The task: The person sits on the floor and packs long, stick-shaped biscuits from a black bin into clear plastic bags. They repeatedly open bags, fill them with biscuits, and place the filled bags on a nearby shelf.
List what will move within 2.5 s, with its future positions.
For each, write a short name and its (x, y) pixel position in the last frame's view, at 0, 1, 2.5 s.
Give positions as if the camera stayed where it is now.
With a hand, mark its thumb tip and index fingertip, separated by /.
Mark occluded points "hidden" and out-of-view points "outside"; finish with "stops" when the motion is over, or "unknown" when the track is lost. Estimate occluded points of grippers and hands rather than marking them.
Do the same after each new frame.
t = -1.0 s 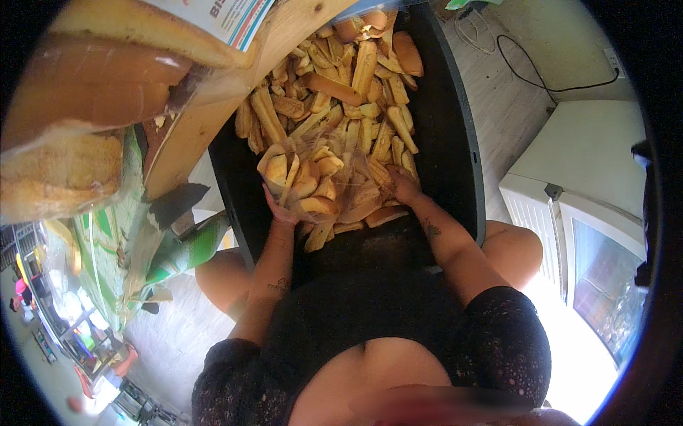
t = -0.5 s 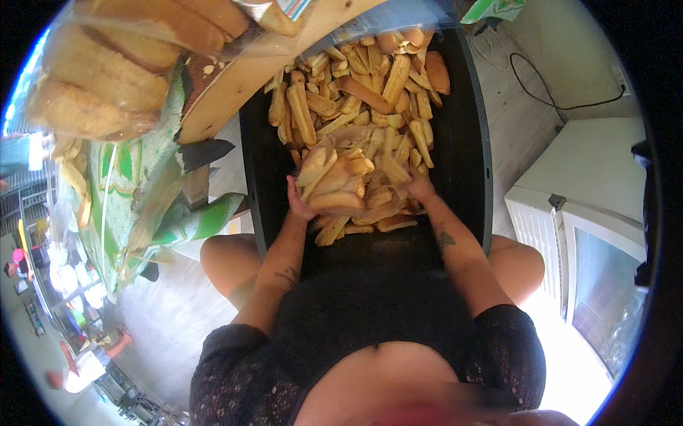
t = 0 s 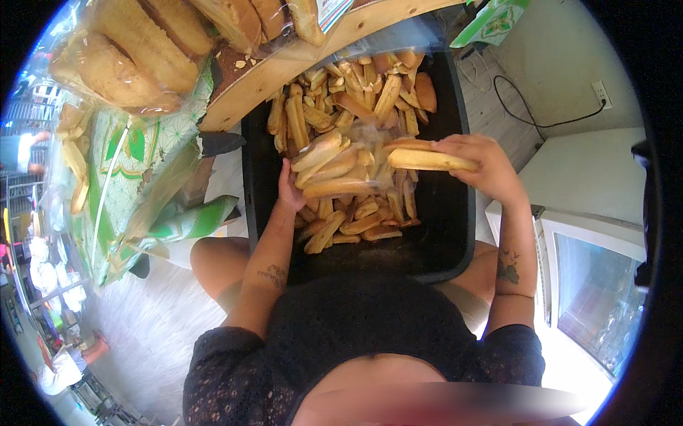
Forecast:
clear plastic bag of biscuits: (335, 165) (342, 187) (309, 212)
handful of stick biscuits: (427, 158) (346, 191) hidden
left hand: (283, 158)/(308, 154) (308, 179)/(323, 167) (287, 185)/(303, 180)
right hand: (454, 173)/(436, 143) (383, 214)/(355, 188) (381, 189)/(386, 171)

